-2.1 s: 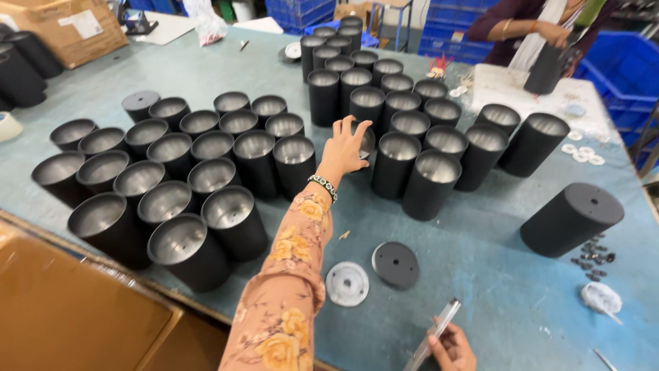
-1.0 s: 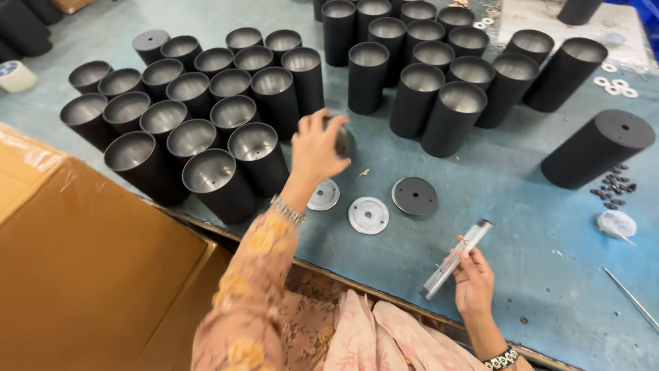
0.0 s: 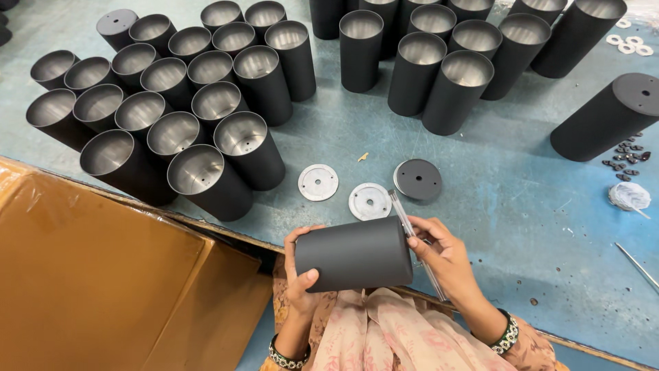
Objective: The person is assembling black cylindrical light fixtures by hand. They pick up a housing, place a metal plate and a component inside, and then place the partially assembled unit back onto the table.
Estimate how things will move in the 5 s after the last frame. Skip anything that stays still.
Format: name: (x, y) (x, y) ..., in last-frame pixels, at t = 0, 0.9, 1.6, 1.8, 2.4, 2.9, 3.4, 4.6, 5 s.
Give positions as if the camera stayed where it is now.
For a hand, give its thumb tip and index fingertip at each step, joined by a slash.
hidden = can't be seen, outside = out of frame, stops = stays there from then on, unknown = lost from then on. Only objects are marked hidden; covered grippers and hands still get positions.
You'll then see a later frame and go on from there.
metal bar wrench with two pins: (417, 245) (407, 242) (387, 247) (391, 247) (383, 246) (407, 254) (400, 205) (502, 228) (507, 226)
black cylindrical housing: (353, 255) (350, 256) (331, 252) (332, 256) (336, 253) (345, 254) (339, 244) (360, 113) (368, 102)
black round end plate with holes: (405, 250) hidden (381, 244) (385, 247) (383, 242) (398, 242) (399, 186) (400, 213) (400, 213)
left hand: (313, 272)/(308, 228) (315, 282)/(302, 235) (283, 255)/(294, 226) (286, 264)/(289, 231) (289, 261)/(293, 231) (314, 279)/(294, 237) (307, 261)/(291, 228) (374, 117)/(363, 76) (375, 135)/(324, 105)
right hand: (414, 238)/(407, 220) (413, 249)/(408, 229) (401, 263)/(388, 225) (393, 250)/(382, 224) (401, 237)/(393, 216) (403, 234)/(387, 225) (417, 219)/(411, 199) (489, 235)/(505, 218) (502, 232)/(511, 217)

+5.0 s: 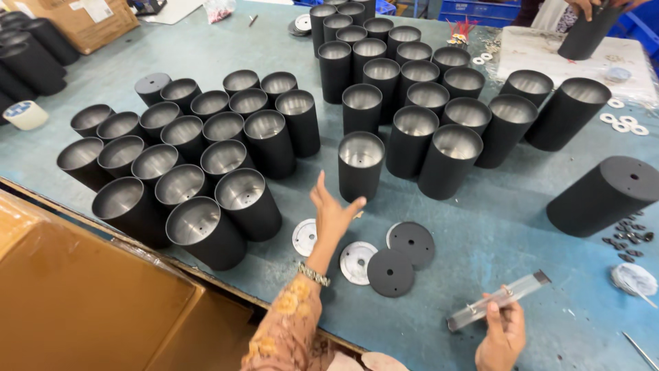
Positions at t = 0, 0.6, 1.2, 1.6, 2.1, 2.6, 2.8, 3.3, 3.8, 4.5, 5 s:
metal bar wrench with two pins: (498, 300) (502, 290) (502, 287) (483, 294) (476, 291) (470, 289) (440, 301) (395, 310) (392, 309) (387, 307) (388, 332)
black cylindrical housing: (360, 167) (361, 134) (342, 110) stops
black cylindrical housing: (300, 122) (300, 122) (297, 120) (336, 151) (366, 221) (321, 225) (326, 266) (318, 301) (328, 306) (337, 318) (339, 329)
black round end plate with holes: hidden hidden hidden hidden hidden hidden (368, 270) (363, 308) (384, 314) hidden hidden
left hand: (366, 198)/(320, 167) (376, 152)/(338, 147) (309, 107)/(302, 96) (341, 157)/(335, 147) (393, 219)/(386, 175) (322, 238)/(303, 194) (271, 273)/(276, 233) (260, 312)/(276, 264) (283, 338)/(276, 273) (303, 358)/(288, 291) (298, 368)/(286, 298)
right hand: (493, 306)/(503, 291) (483, 272)/(492, 259) (481, 272)/(488, 258) (480, 300)/(487, 283) (459, 281)/(461, 269) (468, 290)/(471, 279) (444, 305)/(444, 290) (394, 311)/(389, 288) (393, 303)/(382, 285) (391, 313)/(378, 301) (400, 310)/(374, 284)

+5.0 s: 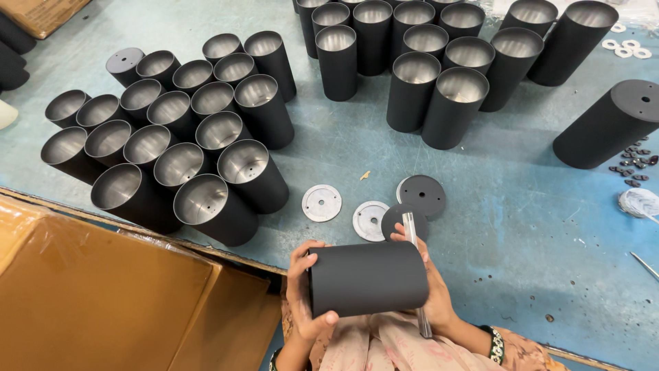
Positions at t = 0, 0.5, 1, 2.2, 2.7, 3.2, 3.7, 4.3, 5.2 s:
metal bar wrench with two pins: (417, 274) (411, 254) (388, 327) (401, 276) (418, 244) (401, 250) (395, 256) (396, 266) (475, 239)
black cylindrical housing: (368, 278) (358, 279) (357, 292) (340, 276) (343, 269) (337, 275) (334, 278) (337, 278) (333, 205)
black round end plate with holes: hidden (406, 266) (393, 290) (392, 270) (393, 255) (389, 258) (388, 262) (391, 268) (377, 212)
left hand: (337, 315)/(314, 255) (309, 286)/(313, 248) (308, 271)/(331, 255) (294, 278)/(301, 245) (299, 272)/(300, 243) (291, 283)/(292, 249) (290, 290)/(288, 252) (290, 285)/(293, 251) (327, 210)/(297, 177)
right hand: (427, 251)/(397, 232) (408, 270)/(403, 232) (400, 308)/(382, 305) (409, 275)/(400, 266) (416, 245)/(417, 251) (401, 259)/(389, 234) (398, 267)/(384, 242) (403, 266)/(391, 267) (468, 248)/(477, 231)

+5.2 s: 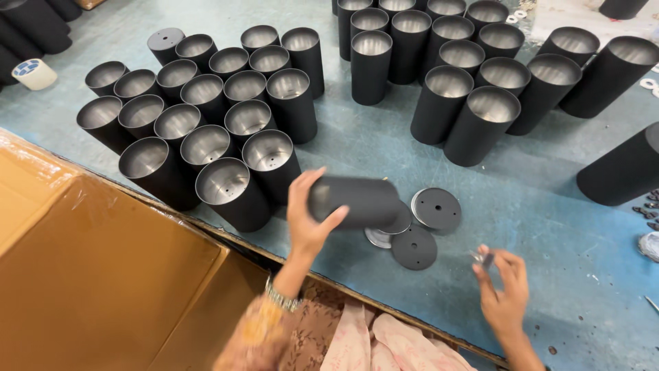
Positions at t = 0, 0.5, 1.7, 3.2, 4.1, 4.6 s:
metal bar wrench with two pins: (483, 259) (478, 287) (499, 280) (425, 278) (406, 305) (418, 280)
black cylindrical housing: (353, 202) (397, 94) (422, 116) stops
black cylindrical housing: (292, 105) (292, 105) (378, 172) (358, 267) (374, 289) (356, 275)
black round end plate with holes: hidden hidden hidden (407, 275) (414, 306) (404, 282)
left hand: (343, 208)/(319, 172) (415, 107)/(400, 65) (361, 170)/(345, 130) (313, 272)/(319, 225) (330, 264)/(349, 247) (313, 273)/(318, 241)
right hand: (475, 267)/(486, 252) (485, 291)/(490, 277) (493, 288)/(503, 274) (426, 279)/(428, 251) (414, 310)/(414, 280) (422, 292)/(422, 264)

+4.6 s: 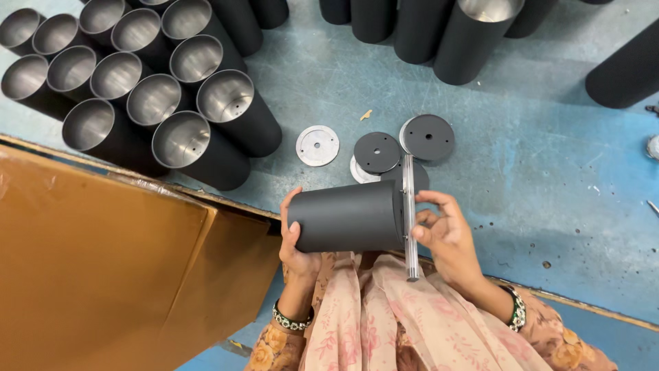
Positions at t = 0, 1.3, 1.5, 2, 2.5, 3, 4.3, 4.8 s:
metal bar wrench with two pins: (410, 217) (412, 216) (434, 190) (490, 202) (544, 212) (520, 192) (539, 202) (548, 204)
black cylindrical housing: (345, 217) (352, 213) (355, 213) (328, 184) (325, 13) outside stops
black cylindrical housing: (268, 12) (268, 12) (268, 12) (268, 12) (268, 12) (268, 12) (338, 93) (335, 101)
black round end plate with holes: (399, 214) (399, 207) (411, 191) (422, 182) stops
left hand: (294, 225)/(298, 188) (302, 222)/(306, 187) (303, 220)/(307, 187) (293, 195)/(275, 164) (351, 13)/outside outside (363, 95)/(359, 69) (360, 112)/(332, 41)
right hand: (415, 230)/(414, 199) (419, 213)/(412, 206) (439, 198)/(429, 197) (489, 205)/(496, 193) (527, 211)/(550, 203) (532, 174)/(555, 164) (526, 204)/(543, 192) (537, 209)/(553, 189)

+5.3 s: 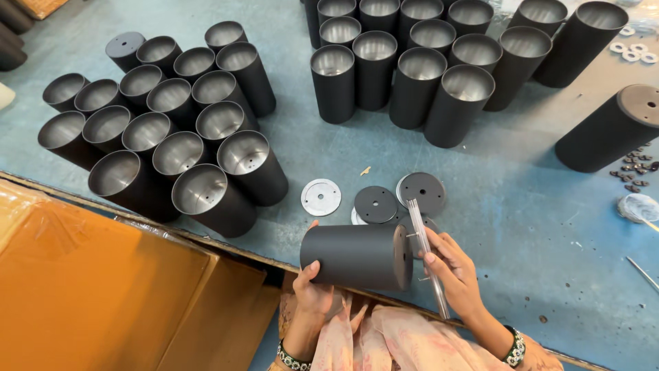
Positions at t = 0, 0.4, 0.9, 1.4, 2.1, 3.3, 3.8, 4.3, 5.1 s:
metal bar wrench with two pins: (428, 259) (426, 261) (417, 250) (427, 240) (411, 267) (413, 261) (451, 222) (490, 263) (493, 260)
black cylindrical housing: (356, 257) (364, 262) (368, 262) (381, 264) (356, 264) (350, 266) (333, 259) (355, 151) (361, 104)
black round end plate with holes: (404, 257) (411, 267) (413, 269) (409, 267) (403, 263) (400, 253) (425, 234) (429, 237) (429, 237)
left hand: (318, 265)/(316, 228) (325, 269)/(326, 232) (331, 280)/(322, 238) (342, 282)/(328, 244) (310, 277)/(309, 238) (307, 278)/(304, 240) (292, 274)/(287, 240) (364, 164)/(332, 121) (298, 126)/(272, 94)
right hand: (429, 255)/(421, 229) (428, 261)/(424, 235) (421, 265)/(418, 242) (429, 255)/(422, 242) (414, 275)/(409, 247) (417, 262)/(410, 257) (455, 231)/(445, 223) (490, 265)/(491, 256) (491, 262)/(492, 256)

